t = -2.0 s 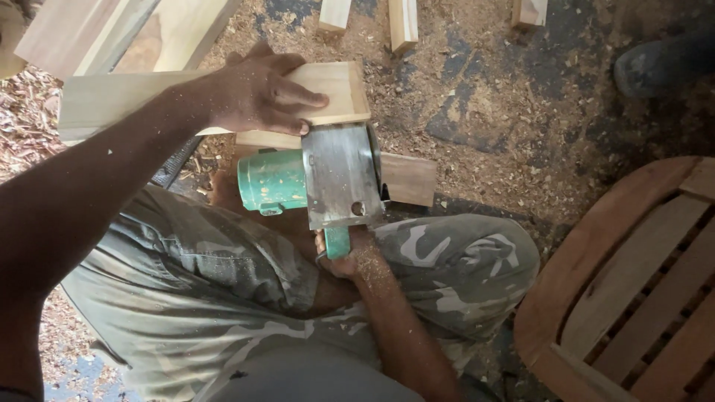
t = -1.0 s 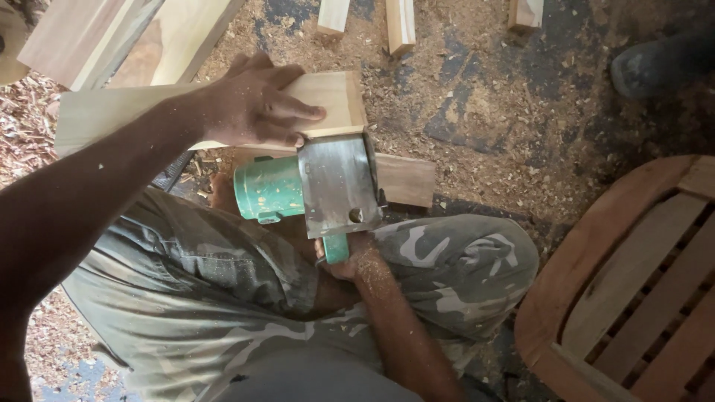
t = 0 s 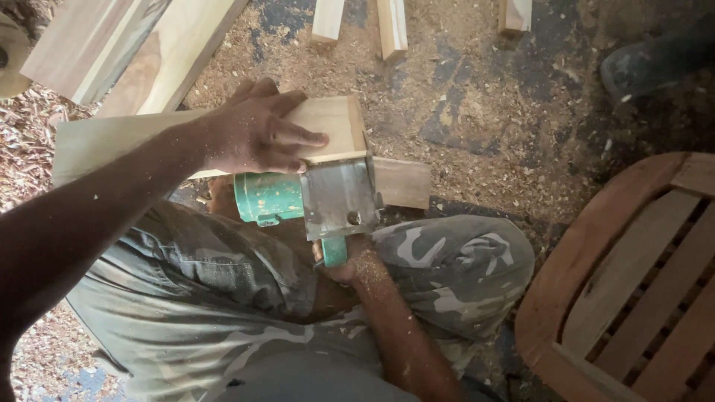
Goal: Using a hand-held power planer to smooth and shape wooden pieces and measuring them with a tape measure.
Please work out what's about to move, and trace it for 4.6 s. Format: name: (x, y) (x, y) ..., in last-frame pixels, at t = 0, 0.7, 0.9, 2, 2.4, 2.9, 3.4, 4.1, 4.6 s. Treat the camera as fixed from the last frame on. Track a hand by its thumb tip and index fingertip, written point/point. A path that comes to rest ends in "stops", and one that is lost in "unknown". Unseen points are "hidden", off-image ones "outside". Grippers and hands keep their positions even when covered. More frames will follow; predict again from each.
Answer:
green hand-held power saw: (317, 197) (319, 200) (320, 202) (335, 168) (440, 128) (433, 136) (422, 140) (375, 156) (323, 167)
wide pale wooden plank: (212, 141) (216, 152) (219, 154) (157, 92) (80, 34) stops
wide reddish-brown wooden plank: (393, 182) (393, 182) (393, 182) (393, 182) (393, 182) (279, 159) (155, 21) (96, 25) (225, 78)
left hand: (302, 174)/(324, 144) (307, 189)/(329, 160) (307, 193)/(331, 163) (260, 103)/(277, 80) (311, 177)/(330, 140) (301, 187)/(319, 128) (183, 55)/outside (212, 53)/(216, 16) (276, 116)/(294, 78)
right hand: (351, 214)/(320, 226) (342, 219)/(323, 219) (348, 212)/(321, 221) (346, 203)/(325, 208) (404, 171)/(401, 171) (400, 172)/(393, 172) (391, 176)/(386, 176) (398, 210)/(358, 192) (345, 199)/(326, 210)

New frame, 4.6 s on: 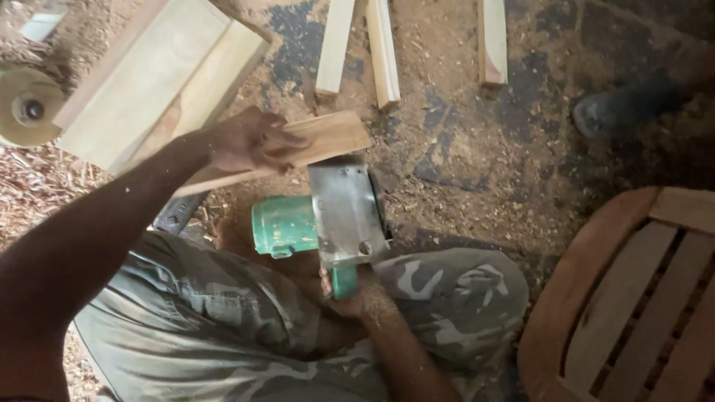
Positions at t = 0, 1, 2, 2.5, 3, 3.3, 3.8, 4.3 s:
green hand-held power saw: (326, 221) (320, 233) (321, 233) (323, 234) (325, 238) (326, 242) (329, 244) (332, 248)
wide reddish-brown wooden plank: (257, 153) (237, 172) (232, 181) (230, 186) (231, 193) (233, 198) (234, 204) (227, 209)
left hand: (289, 177)/(305, 146) (287, 199)/(308, 167) (287, 210)/(311, 176) (289, 214)/(313, 182) (290, 223)/(315, 192) (291, 228)/(317, 197) (294, 234)/(320, 202) (295, 244)/(321, 213)
right hand: (347, 251)/(329, 262) (354, 257)/(324, 264) (346, 254)/(324, 266) (342, 263)/(325, 273) (354, 270)/(325, 276) (343, 259)/(327, 271) (342, 260)/(328, 272) (356, 253)/(329, 266)

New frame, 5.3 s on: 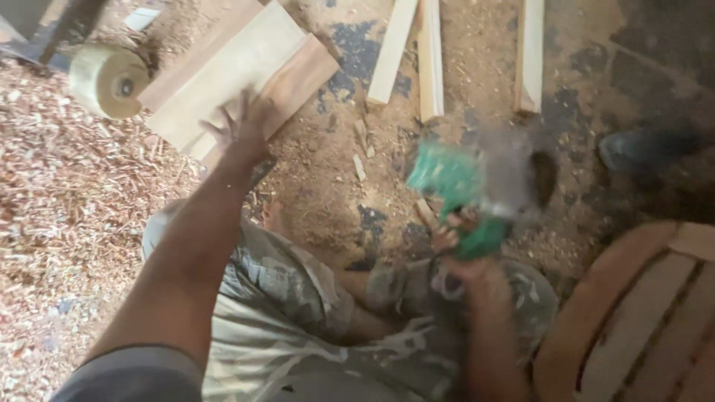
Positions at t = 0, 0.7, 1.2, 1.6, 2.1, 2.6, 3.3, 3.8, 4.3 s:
green hand-held power saw: (480, 184) (496, 182) (457, 178) stops
wide reddish-brown wooden plank: (274, 100) (272, 99) (250, 82) (223, 81) (185, 138) stops
narrow two-tone wooden batten: (392, 48) (392, 48) (392, 48) (369, 81) (368, 170) (335, 203) (237, 295) (166, 342) (176, 332)
blue tape measure: hidden hidden hidden hidden hidden (155, 289) (114, 320) (177, 356) (135, 373)
left hand: (269, 157)/(272, 105) (252, 144)/(255, 93) (254, 147)/(248, 132) (229, 146)/(229, 144) (176, 312)/(168, 285) (165, 314)/(172, 294) (118, 365)/(111, 285) (189, 366)/(187, 324) (156, 369)/(133, 357)
right hand: (471, 214)/(463, 215) (513, 211)/(502, 209) (372, 100)/(382, 104) (367, 109)/(342, 108) (377, 219)/(387, 210) (344, 233)/(356, 211) (249, 302)/(245, 271) (236, 319)/(238, 306) (298, 258)/(303, 236)

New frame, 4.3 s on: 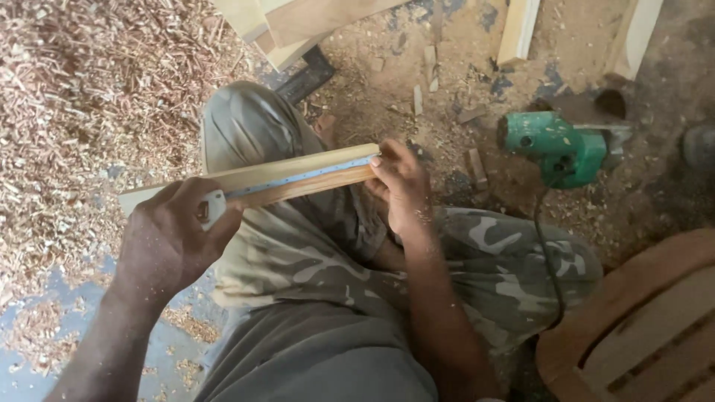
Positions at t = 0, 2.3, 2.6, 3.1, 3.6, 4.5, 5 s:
narrow two-tone wooden batten: (255, 183) (252, 180) (267, 177) (260, 175) (263, 176) (266, 173) (270, 172)
blue tape measure: (211, 208) (98, 232) (110, 224) (108, 228) (107, 227) (107, 226) (116, 222)
purple pen: hidden (542, 194) (344, 193) (347, 179) (349, 190) stops
left hand: (237, 206)/(216, 191) (116, 222)/(118, 209) (124, 220)/(127, 208) (120, 222)/(126, 207) (122, 221)/(127, 206) (125, 220)/(126, 202) (132, 218)/(134, 199)
right hand: (376, 158)/(381, 142) (532, 158)/(545, 156) (332, 188)/(331, 175) (341, 176)/(331, 156) (332, 181)/(329, 171) (328, 184)/(331, 169) (325, 184)/(325, 171)

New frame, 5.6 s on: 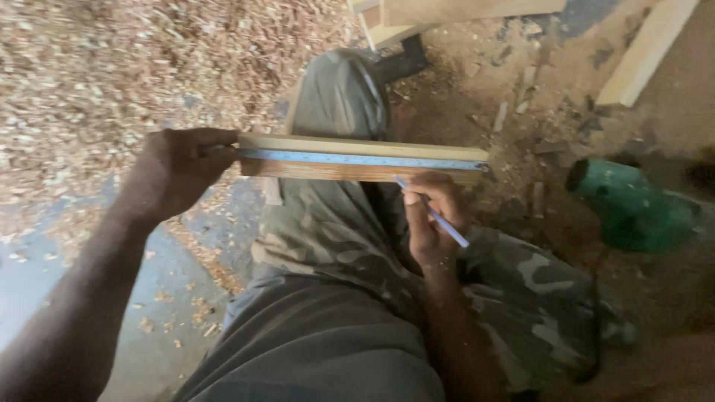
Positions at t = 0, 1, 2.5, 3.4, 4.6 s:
narrow two-tone wooden batten: (363, 159) (360, 167) (364, 163) (335, 163) (358, 163)
blue tape measure: (214, 151) (220, 153) (220, 151) (239, 156) (221, 163)
purple pen: (433, 213) (419, 211) (411, 202) (418, 168) (412, 200)
left hand: (232, 154)/(234, 140) (235, 156)/(236, 141) (235, 153)/(240, 141) (234, 137)/(232, 143) (232, 161)/(230, 160)
right hand: (411, 192)/(413, 187) (397, 189)/(402, 185) (388, 184)/(392, 176) (377, 176)/(397, 148) (386, 175)/(390, 160)

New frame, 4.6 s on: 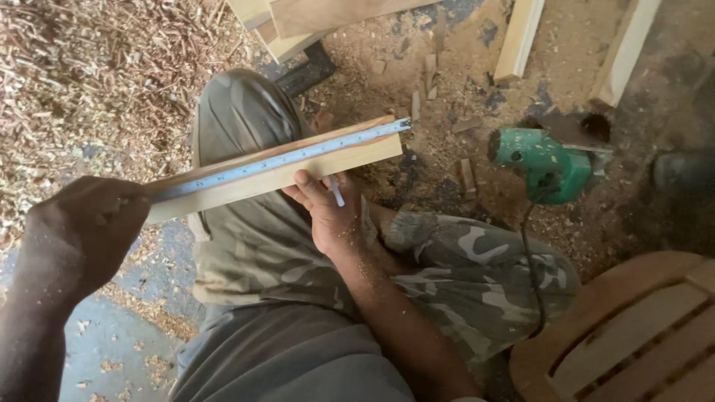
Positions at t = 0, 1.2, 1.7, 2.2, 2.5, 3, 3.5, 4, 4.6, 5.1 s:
green hand-held power saw: (547, 162) (547, 162) (547, 162) (547, 162) (547, 162) (547, 162) (547, 162) (547, 162) (547, 162) (588, 170)
narrow two-tone wooden batten: (274, 169) (268, 164) (265, 168) (261, 170) (262, 169) (263, 169) (295, 158) (382, 141) (431, 97) (422, 113)
blue tape measure: (125, 204) (114, 201) (116, 207) (118, 210) (121, 208) (121, 207) (105, 175) (156, 137) stops
purple pen: (335, 191) (336, 187) (379, 190) (318, 171) (318, 168) (382, 198) (429, 172) (498, 198) (429, 194) (429, 194)
left hand: (137, 200)/(136, 199) (127, 196)/(126, 196) (123, 202)/(121, 201) (122, 205)/(119, 202) (124, 203)/(122, 203) (122, 201)/(122, 204) (85, 150)/(102, 159) (355, 167)/(384, 104) (410, 104)/(428, 73) (402, 121)/(416, 84)
right hand: (301, 173)/(304, 157) (306, 167)/(304, 155) (362, 161)/(377, 153) (288, 172)/(287, 162) (289, 170)/(289, 158) (368, 161)/(366, 149) (398, 154)/(399, 142) (480, 170)/(470, 160) (614, 228)/(608, 224) (628, 180)/(620, 178)

